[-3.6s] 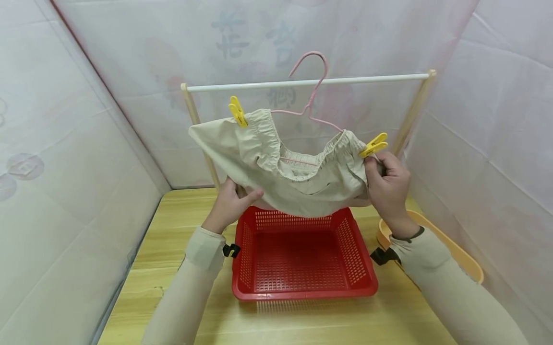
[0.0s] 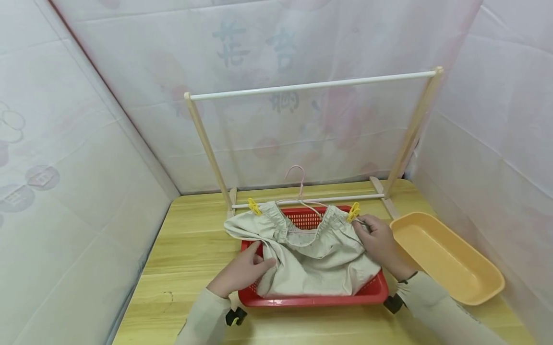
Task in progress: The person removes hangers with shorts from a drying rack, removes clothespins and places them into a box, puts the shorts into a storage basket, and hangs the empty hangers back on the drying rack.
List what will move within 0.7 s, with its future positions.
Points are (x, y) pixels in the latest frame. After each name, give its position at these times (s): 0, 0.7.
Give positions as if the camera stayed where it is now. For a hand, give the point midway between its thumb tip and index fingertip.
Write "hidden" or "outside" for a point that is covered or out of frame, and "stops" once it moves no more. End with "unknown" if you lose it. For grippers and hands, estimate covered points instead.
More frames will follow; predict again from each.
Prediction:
left hand: (277, 251) (244, 212)

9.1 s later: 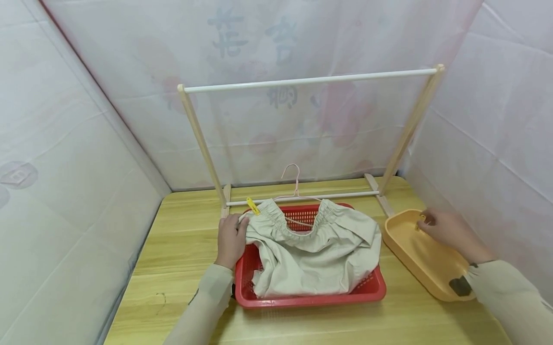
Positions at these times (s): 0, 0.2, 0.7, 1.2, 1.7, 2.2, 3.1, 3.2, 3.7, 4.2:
yellow clothespin: (420, 224) (417, 228) (412, 244) (410, 247) stops
right hand: (430, 222) (427, 226) (424, 239) (421, 238) (420, 239) (423, 220) (360, 213) stops

